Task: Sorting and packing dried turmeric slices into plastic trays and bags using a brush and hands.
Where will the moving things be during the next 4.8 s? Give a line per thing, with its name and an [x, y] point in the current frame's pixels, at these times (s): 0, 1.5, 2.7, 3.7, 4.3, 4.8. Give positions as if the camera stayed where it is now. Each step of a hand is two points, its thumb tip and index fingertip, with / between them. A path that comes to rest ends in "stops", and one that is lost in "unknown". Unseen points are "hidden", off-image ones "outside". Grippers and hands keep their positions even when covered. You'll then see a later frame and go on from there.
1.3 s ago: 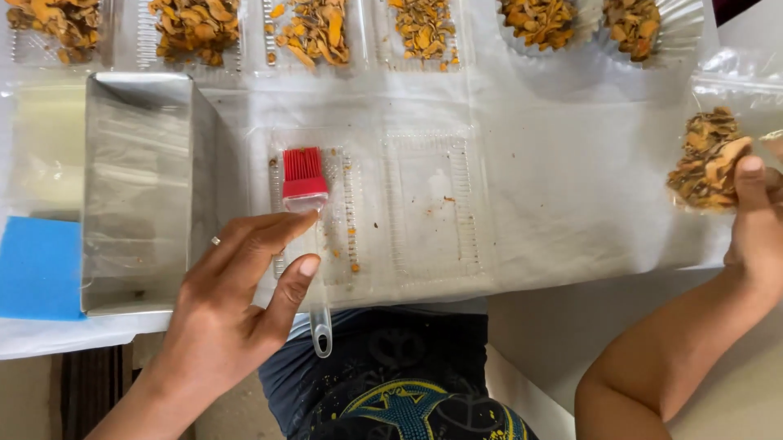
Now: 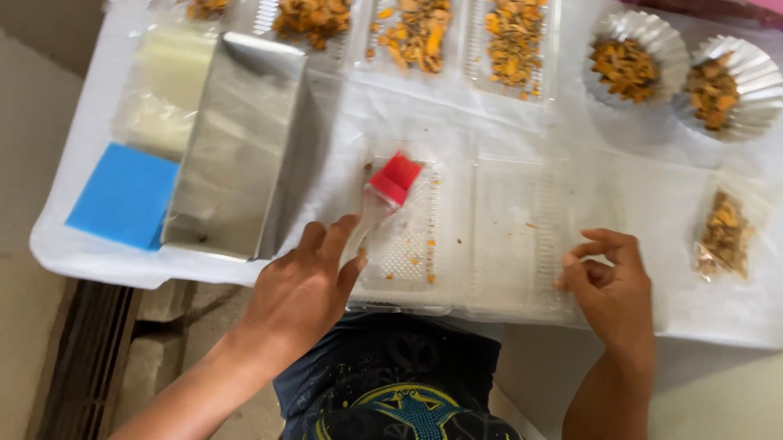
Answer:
red silicone brush with clear handle: [368, 220] [282, 161] [135, 73] [428, 18] [448, 40] [448, 40]
mostly empty clear clamshell tray: [465, 232] [378, 131] [273, 78] [497, 33] [485, 44] [485, 44]
clear clamshell tray of turmeric slices: [462, 39] [462, 39] [454, 113] [454, 195] [449, 201] [442, 200]
left hand: [358, 263]/[351, 217] [273, 191]/[262, 128] [145, 98]/[154, 13] [413, 23]/outside [392, 24]/[392, 28] [378, 172]/[393, 156]
right hand: [570, 259]/[587, 238] [596, 167]/[580, 115] [440, 199]/[428, 173] [435, 299]/[423, 262] [454, 288]/[417, 264] [444, 285]/[416, 268]

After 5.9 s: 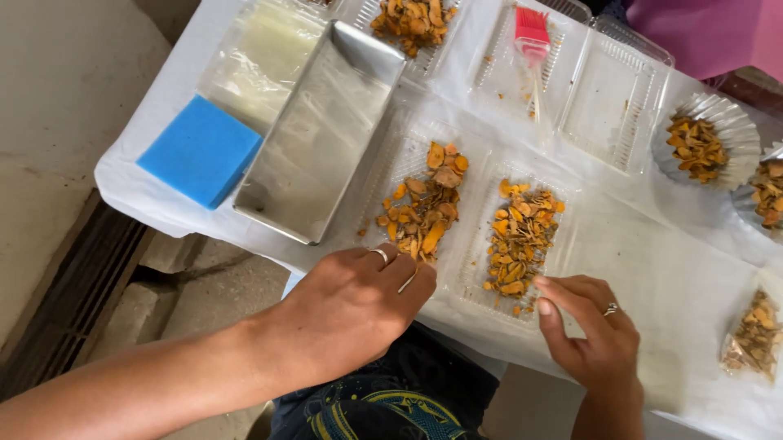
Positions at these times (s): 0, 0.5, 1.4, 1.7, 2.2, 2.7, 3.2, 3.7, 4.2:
red silicone brush with clear handle: [536, 71] [536, 71] [536, 71] [536, 71] [532, 52] [510, 64] [498, 47] [503, 30] [620, 235]
mostly empty clear clamshell tray: [569, 83] [569, 83] [569, 83] [569, 83] [572, 84] [562, 95] [568, 86] [588, 81] [668, 262]
left hand: [396, 291]/[409, 292] [291, 146]/[276, 108] [340, 134]/[340, 91] [433, 112]/[465, 112] [492, 95]/[518, 83] [495, 99]/[495, 96] [474, 94]/[481, 55] [469, 56]/[485, 4] [561, 242]/[575, 207]
right hand: [545, 303]/[542, 286] [564, 283]/[563, 270] [645, 226]/[648, 209] [617, 178]/[617, 140] [591, 180]/[588, 158] [608, 182]/[597, 165] [603, 184]/[608, 159] [606, 189]/[619, 162] [700, 381]/[704, 365]

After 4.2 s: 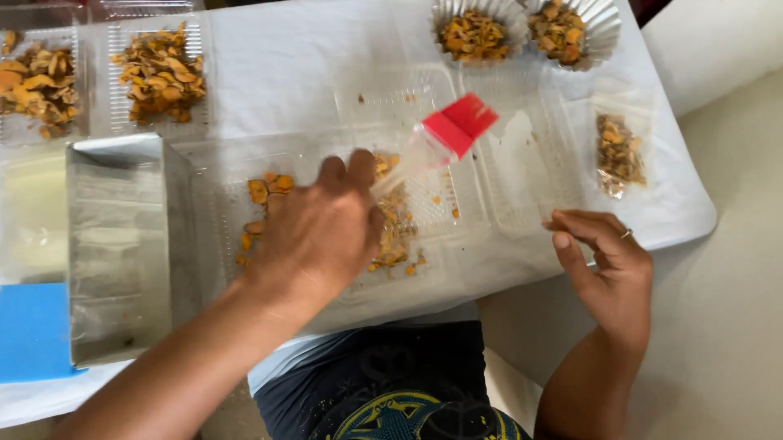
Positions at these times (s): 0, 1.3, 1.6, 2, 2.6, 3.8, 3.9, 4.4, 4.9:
red silicone brush with clear handle: [404, 167] [338, 202] [230, 286] [252, 290] [250, 272] [306, 266] [310, 269] [261, 276] [253, 272]
mostly empty clear clamshell tray: [467, 159] [518, 173] stops
dried turmeric slice: hidden hidden hidden hidden hidden [392, 185] [394, 185] [462, 195] [462, 195]
left hand: [370, 202]/[362, 166] [325, 249]/[318, 228] [225, 353]/[246, 325] [232, 346]/[276, 321] [285, 309]/[274, 284] [335, 264]/[329, 247] [333, 258]/[336, 249] [282, 272]/[276, 255] [275, 274]/[270, 255]
right hand: [558, 234]/[555, 218] [510, 251]/[511, 233] [480, 256]/[484, 235] [435, 230]/[432, 212] [348, 187]/[346, 183] [398, 191]/[396, 178] [400, 191]/[398, 176] [464, 182]/[460, 163] [359, 179]/[362, 179]

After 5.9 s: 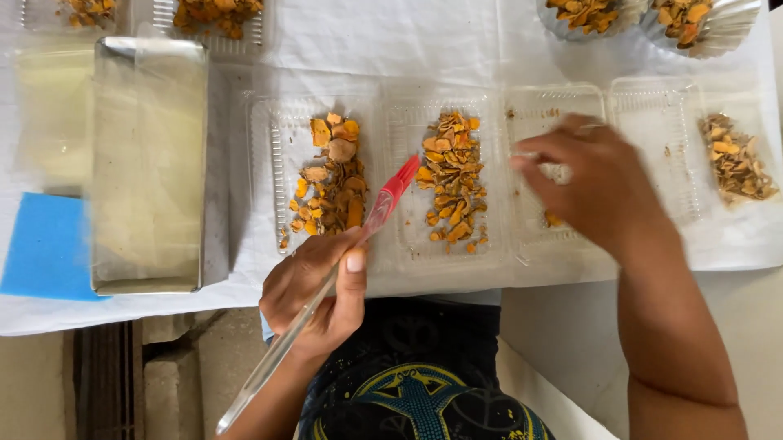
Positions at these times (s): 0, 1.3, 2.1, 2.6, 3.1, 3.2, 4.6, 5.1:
red silicone brush with clear handle: [345, 259] [360, 254] [382, 256] [363, 253] [354, 260] [353, 259] [359, 265] [364, 273]
dried turmeric slice: hidden hidden [463, 173] [540, 182] hidden hidden hidden hidden
left hand: [359, 251]/[356, 235] [370, 245]/[380, 233] [379, 259]/[388, 250] [375, 248]/[371, 232] [365, 256]/[361, 238] [365, 254]/[358, 234] [369, 262]/[365, 243] [370, 269]/[375, 252]
right hand: [515, 164]/[515, 155] [525, 197]/[541, 189] [465, 178]/[459, 185] [551, 184]/[546, 181] [477, 226]/[456, 194] [463, 219]/[450, 201] [523, 212]/[528, 180] [470, 213]/[467, 214]

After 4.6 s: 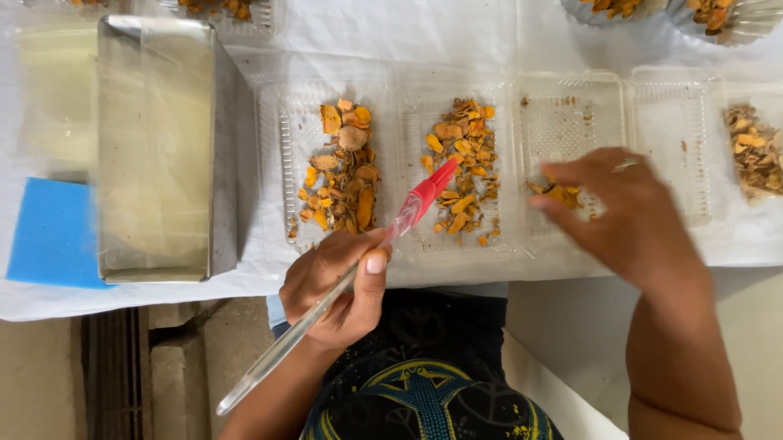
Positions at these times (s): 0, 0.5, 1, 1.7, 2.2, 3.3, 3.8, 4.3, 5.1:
red silicone brush with clear handle: [368, 257] [373, 266] [414, 260] [372, 252] [389, 253] [366, 258] [357, 255] [356, 257] [407, 258]
dried turmeric slice: hidden [466, 198] [504, 181] [549, 165] hidden hidden hidden hidden hidden
pinch of dried turmeric slices: hidden hidden hidden hidden hidden hidden [457, 173] [454, 172] [516, 152]
left hand: [379, 254]/[375, 235] [379, 261]/[385, 244] [412, 261]/[425, 252] [379, 248]/[381, 228] [402, 250]/[401, 230] [376, 241]/[385, 237] [366, 241]/[371, 235] [367, 243]/[372, 237] [411, 246]/[422, 244]
right hand: [536, 204]/[542, 171] [481, 205]/[478, 206] [513, 191]/[514, 183] [537, 184]/[548, 186] [469, 188]/[468, 184] [470, 184]/[465, 175] [458, 186]/[453, 164] [455, 183]/[453, 172] [529, 154]/[527, 139]

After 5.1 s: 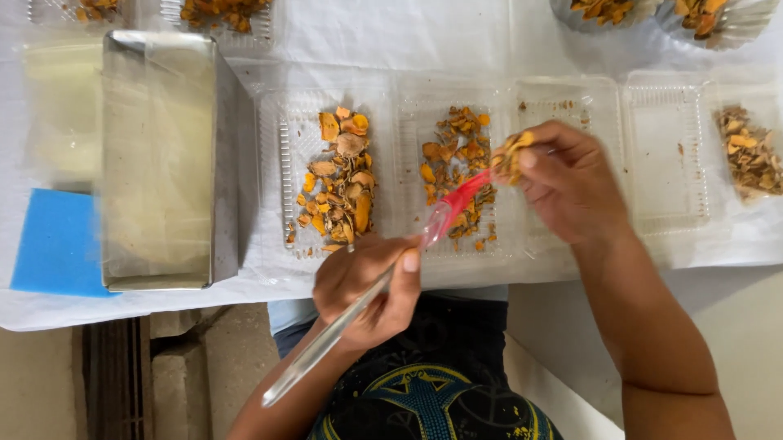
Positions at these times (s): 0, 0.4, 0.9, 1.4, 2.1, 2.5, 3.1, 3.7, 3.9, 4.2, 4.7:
red silicone brush with clear handle: [405, 260] [369, 248] [355, 256] [351, 258] [411, 255] [379, 243] [374, 237] [373, 240] [388, 252] [417, 261] [381, 244]
pinch of dried turmeric slices: [511, 156] [556, 173] [557, 174] [557, 174] hidden hidden hidden hidden hidden hidden hidden
pinch of dried turmeric slices: hidden hidden [446, 196] [444, 187] [497, 157] [560, 176] [560, 179] [560, 179] hidden hidden hidden
pinch of dried turmeric slices: hidden hidden hidden hidden hidden hidden [440, 203] [441, 201] [484, 175] [496, 171] [570, 183]
left hand: [408, 248]/[420, 246] [382, 242]/[378, 226] [363, 245]/[366, 238] [360, 244]/[367, 238] [415, 243]/[424, 243] [388, 240]/[382, 225] [377, 229]/[382, 219] [375, 235]/[382, 222] [387, 261]/[401, 247] [424, 262]/[430, 250] [390, 241]/[388, 226]
right hand: [524, 158]/[522, 144] [553, 185]/[555, 162] [445, 217]/[440, 180] [454, 195]/[449, 192] [516, 158]/[507, 143] [556, 189]/[574, 165] [450, 221]/[447, 192] [454, 208]/[443, 200] [495, 183]/[485, 164] [504, 175]/[490, 157] [577, 195]/[572, 172]

